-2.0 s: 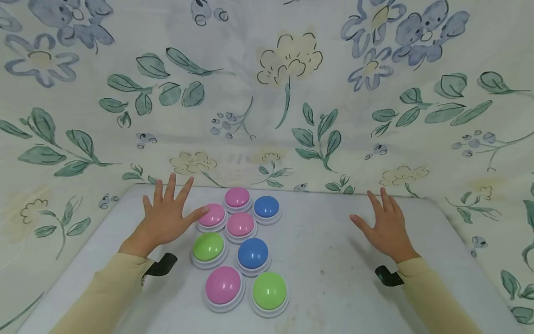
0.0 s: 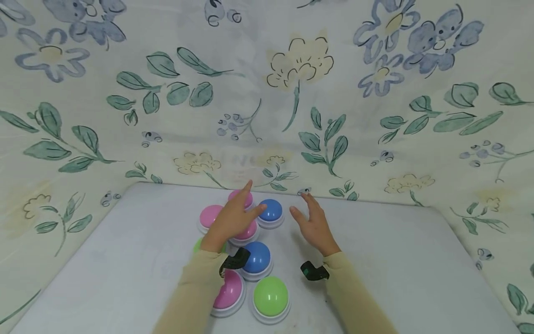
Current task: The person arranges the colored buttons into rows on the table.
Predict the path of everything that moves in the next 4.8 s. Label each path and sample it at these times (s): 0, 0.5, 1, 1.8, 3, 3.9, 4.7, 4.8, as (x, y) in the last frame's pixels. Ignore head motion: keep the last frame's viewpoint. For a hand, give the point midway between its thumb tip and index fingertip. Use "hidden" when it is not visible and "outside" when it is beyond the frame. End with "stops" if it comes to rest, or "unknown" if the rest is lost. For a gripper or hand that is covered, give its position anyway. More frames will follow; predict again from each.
blue dome button: (270, 212) (270, 212) (270, 212) (270, 213) (277, 206) (293, 207) (314, 215) (318, 216)
left hand: (245, 192) (250, 193) (253, 209) (252, 211) (260, 205) (275, 204) (295, 212) (298, 213)
right hand: (283, 200) (272, 198) (266, 206) (263, 212) (270, 205) (285, 206) (306, 214) (309, 216)

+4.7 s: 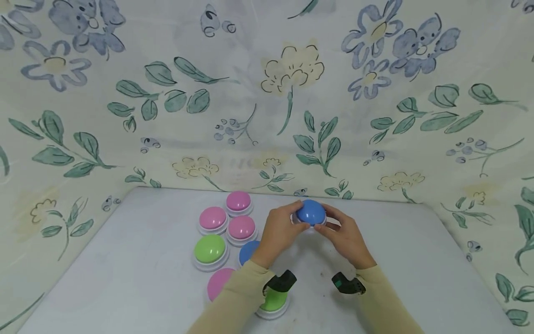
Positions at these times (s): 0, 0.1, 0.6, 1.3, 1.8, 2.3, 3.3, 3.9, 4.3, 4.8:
blue dome button: (310, 214) (314, 215) (331, 218) (343, 220) (351, 221) (348, 225) stops
left hand: (292, 212) (296, 213) (311, 216) (325, 217) (331, 217) (328, 222) (325, 225) (324, 221) (325, 212) (312, 202)
right hand: (303, 214) (306, 215) (322, 218) (335, 220) (341, 219) (338, 223) (337, 225) (337, 224) (341, 220) (337, 213)

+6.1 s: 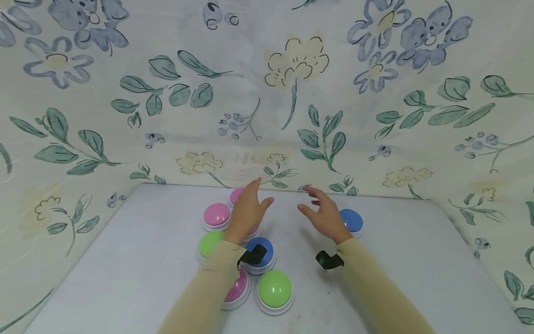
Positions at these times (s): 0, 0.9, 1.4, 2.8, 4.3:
magenta-pink dome button: (241, 199) (241, 199) (241, 199) (243, 199) (257, 197)
left hand: (253, 188) (224, 187) (227, 191) (231, 199) (243, 194)
right hand: (287, 196) (258, 191) (247, 191) (238, 196) (252, 193)

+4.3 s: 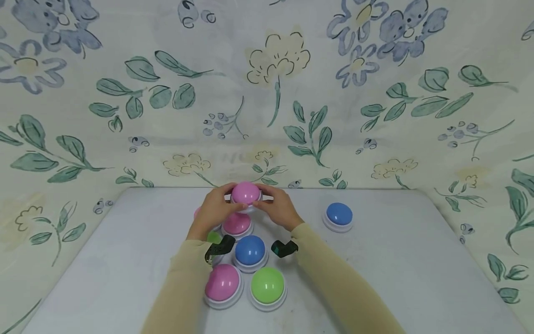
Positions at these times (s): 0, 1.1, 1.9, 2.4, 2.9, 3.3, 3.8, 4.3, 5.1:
magenta-pink dome button: (246, 196) (270, 199) (286, 203) (295, 206) (303, 207) (308, 208) (308, 209) stops
left hand: (232, 194) (254, 197) (269, 201) (277, 204) (287, 204) (290, 205) (291, 207) (291, 211) (290, 213)
right hand: (241, 192) (264, 197) (279, 202) (288, 204) (297, 204) (301, 207) (302, 208) stops

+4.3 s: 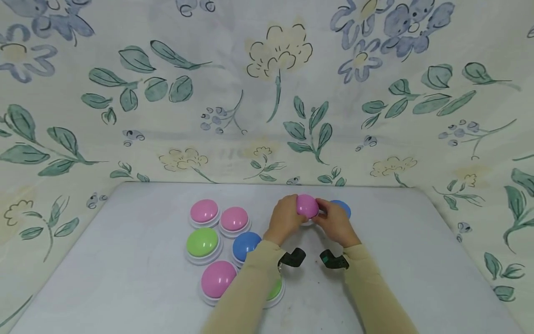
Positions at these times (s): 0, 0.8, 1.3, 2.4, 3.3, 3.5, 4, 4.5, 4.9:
left hand: (289, 208) (288, 210) (289, 209) (268, 198) (236, 215) (232, 218) (229, 230) (231, 239) (232, 243)
right hand: (300, 207) (299, 209) (300, 209) (291, 203) (267, 214) (260, 219) (249, 230) (243, 241) (243, 245)

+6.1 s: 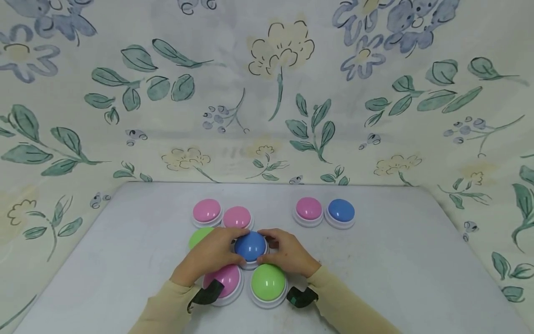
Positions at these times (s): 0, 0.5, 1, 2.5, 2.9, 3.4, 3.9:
blue dome button: (251, 249) (252, 244) (253, 237) (262, 212) (266, 207) (271, 202) (274, 201)
left hand: (235, 244) (235, 239) (235, 233) (244, 210) (249, 205) (254, 200) (258, 199)
right hand: (244, 244) (245, 239) (246, 233) (254, 210) (259, 204) (264, 201) (268, 200)

